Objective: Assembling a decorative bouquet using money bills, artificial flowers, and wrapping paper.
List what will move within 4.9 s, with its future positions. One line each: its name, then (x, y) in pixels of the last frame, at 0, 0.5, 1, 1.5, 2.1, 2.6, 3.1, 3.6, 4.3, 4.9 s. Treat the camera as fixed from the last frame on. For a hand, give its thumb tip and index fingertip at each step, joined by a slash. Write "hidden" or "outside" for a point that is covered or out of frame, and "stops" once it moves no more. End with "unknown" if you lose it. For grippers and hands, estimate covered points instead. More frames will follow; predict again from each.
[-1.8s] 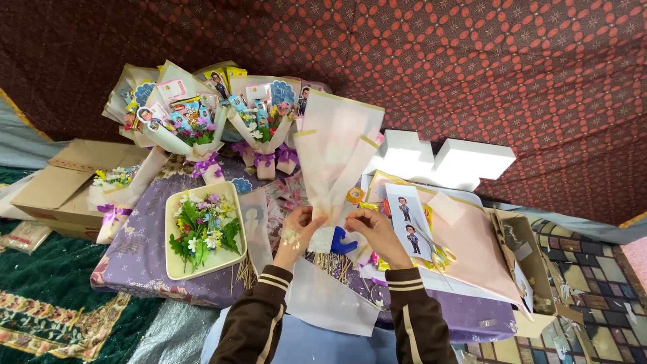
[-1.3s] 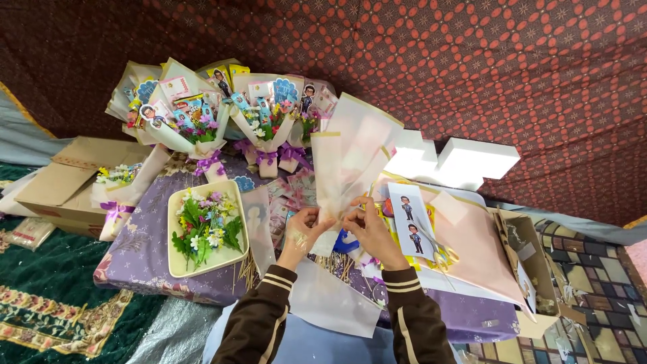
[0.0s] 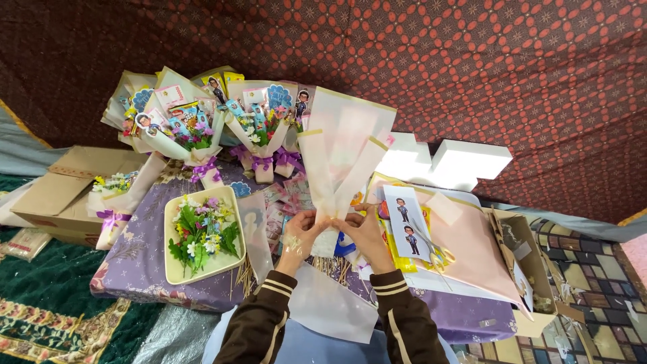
money and flower bouquet: (340, 164) (344, 164) (343, 167) (343, 164) (291, 165) (303, 163) (310, 164) (320, 168) (307, 163) (310, 168)
left hand: (333, 223)/(321, 215) (332, 222)/(323, 215) (328, 214)/(304, 215) (324, 219)/(321, 206) (309, 222)/(308, 211) (307, 228)/(312, 218) (311, 223)/(312, 216) (316, 230)/(314, 222) (305, 225)/(304, 210) (307, 221)/(305, 211)
right hand: (333, 221)/(355, 209) (334, 221)/(359, 209) (332, 218)/(361, 209) (329, 217)/(359, 210) (320, 221)/(337, 218) (329, 213)/(332, 209) (329, 221)/(327, 218) (339, 218)/(339, 212) (358, 213)/(357, 207) (349, 242)/(347, 241)

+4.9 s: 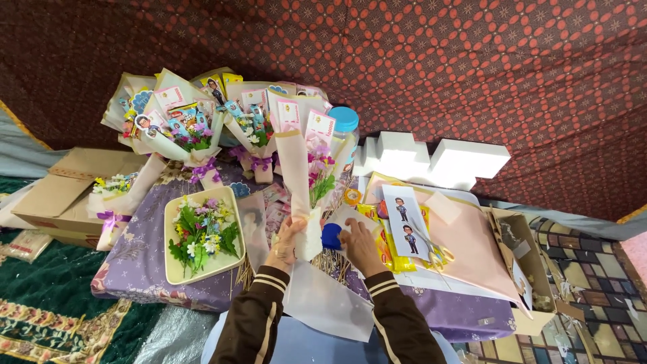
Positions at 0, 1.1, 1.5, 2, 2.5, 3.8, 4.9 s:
money and flower bouquet: (305, 170) (310, 176) (318, 187) (303, 183) (273, 173) (288, 171) (288, 176)
blue tape dispenser: (333, 237) (332, 227) (341, 237) (342, 233) (328, 221) (350, 236) (350, 236)
left hand: (303, 223)/(301, 213) (307, 233)/(304, 218) (300, 252)/(299, 228) (298, 256)/(303, 225) (289, 248)/(295, 219) (299, 237)/(298, 216) (304, 248)/(294, 221)
right hand: (346, 243)/(345, 242) (332, 228)/(331, 226) (349, 223)/(337, 228) (353, 227)/(344, 229) (351, 228)/(359, 236) (352, 216)/(350, 217) (337, 219)/(329, 213)

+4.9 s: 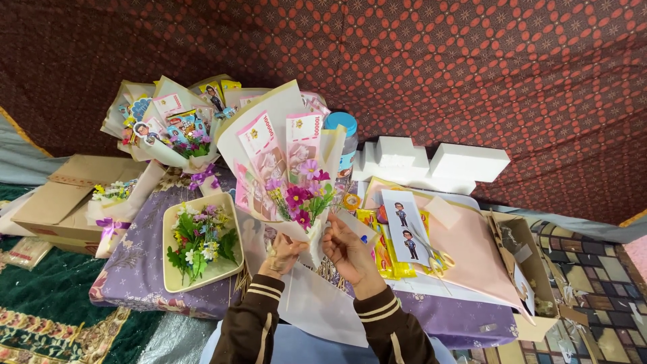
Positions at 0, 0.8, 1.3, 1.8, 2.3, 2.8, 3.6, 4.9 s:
money and flower bouquet: (289, 180) (279, 172) (292, 177) (295, 175) (307, 179) (301, 174) (311, 176) (299, 178)
left hand: (305, 251)/(295, 224) (298, 241)/(288, 215) (303, 249)/(297, 226) (304, 247)/(296, 223) (311, 245)/(303, 223) (310, 242)/(301, 220) (315, 241)/(307, 218) (300, 242)/(303, 230)
right hand: (337, 223)/(330, 216) (329, 230)/(326, 222) (343, 219)/(336, 216) (328, 230)/(325, 222) (325, 236)/(333, 223) (351, 226)/(353, 211) (330, 227)/(328, 228) (311, 246)/(315, 242)

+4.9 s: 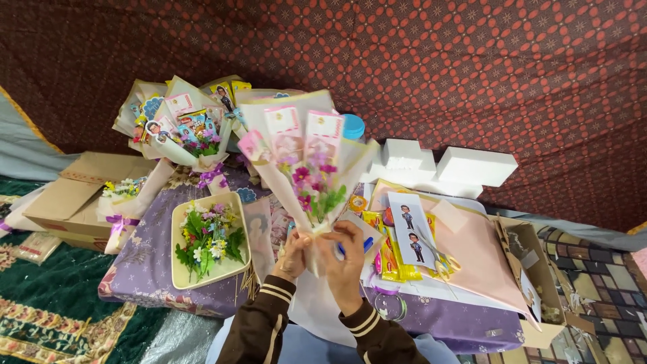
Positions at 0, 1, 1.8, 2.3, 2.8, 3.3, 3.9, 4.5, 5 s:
money and flower bouquet: (307, 177) (307, 182) (348, 197) (368, 209) (352, 192) (300, 169) (256, 171) (235, 170) (220, 172)
long translucent wrapping sheet: (318, 308) (318, 308) (318, 308) (318, 308) (318, 308) (318, 308) (352, 249) (330, 236) (339, 239)
left hand: (306, 241)/(309, 229) (322, 245)/(325, 235) (331, 254)/(318, 239) (338, 265)/(330, 241) (338, 247)/(321, 226) (323, 224)/(300, 208) (288, 218)/(271, 214) (263, 216)/(252, 207) (250, 221)/(241, 215)
right hand: (318, 244)/(322, 241) (332, 233)/(330, 224) (388, 244)/(382, 236) (398, 226)/(398, 245) (408, 211)/(406, 212) (346, 266)/(350, 264) (373, 235)/(374, 234) (335, 264)/(325, 248) (290, 263)/(285, 258)

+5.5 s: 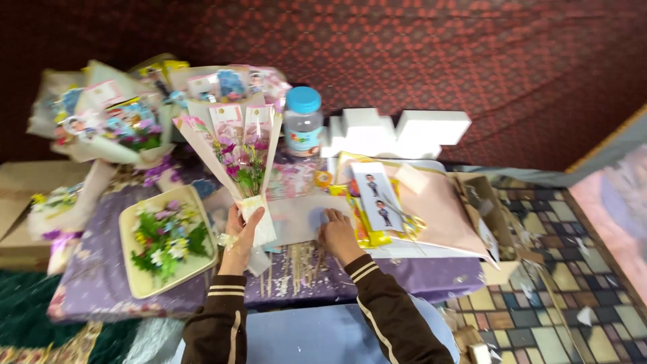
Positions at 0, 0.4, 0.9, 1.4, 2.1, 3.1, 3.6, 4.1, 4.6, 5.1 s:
money and flower bouquet: (241, 167) (300, 167) (280, 165) (259, 172) (261, 170) (269, 199) stops
long translucent wrapping sheet: (303, 219) (327, 221) (326, 222) (356, 183) (301, 202) stops
small gold-edged wrapping sheet: (342, 246) (342, 246) (342, 246) (342, 246) (330, 231) (326, 227) (291, 237) (290, 229) (293, 238) (299, 231)
left hand: (261, 208)/(245, 201) (302, 212)/(284, 203) (288, 210)/(270, 204) (278, 214)/(265, 209) (294, 215)/(276, 207) (298, 221)/(293, 211) (305, 230)/(291, 215) (302, 231)/(300, 222) (304, 227)/(311, 221) (312, 228)/(306, 220)
right hand: (321, 234)/(323, 230) (411, 201)/(417, 195) (328, 255)/(317, 223) (369, 207)/(367, 185) (346, 238)/(347, 247) (357, 207)/(358, 200) (338, 209)/(338, 203) (322, 226)/(333, 192) (318, 224)/(324, 215) (318, 227)/(325, 205)

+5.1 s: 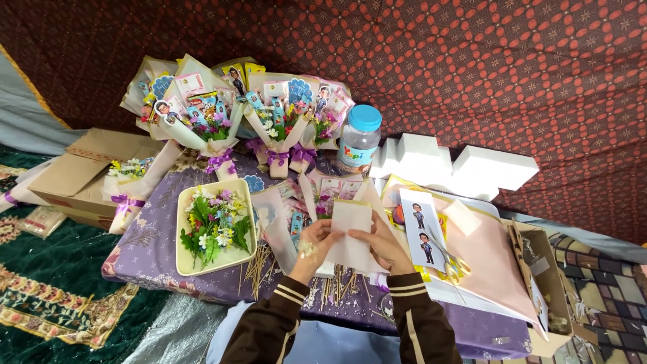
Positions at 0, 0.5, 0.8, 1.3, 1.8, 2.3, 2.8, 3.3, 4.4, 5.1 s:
money and flower bouquet: (330, 198) (330, 198) (330, 198) (330, 198) (330, 198) (330, 198) (330, 198) (330, 198) (330, 198) (349, 195)
small gold-edged wrapping sheet: (352, 235) (346, 229) (344, 230) (345, 230) (343, 232) (340, 226) (336, 229) (327, 251) (328, 236) (331, 233)
left hand: (343, 233)/(338, 223) (335, 223)/(330, 213) (337, 230)/(335, 219) (336, 229)/(330, 223) (333, 230)/(330, 224) (335, 229)/(332, 222) (336, 231)/(329, 222) (321, 247)/(320, 244) (322, 235)/(311, 237) (325, 224)/(318, 222)
right hand: (349, 233)/(358, 212) (342, 228)/(355, 207) (345, 226)/(357, 207) (349, 228)/(358, 210) (346, 229)/(359, 211) (336, 227)/(342, 228) (336, 231)/(345, 223) (329, 255)/(338, 254) (334, 238)/(343, 241) (336, 227)/(343, 226)

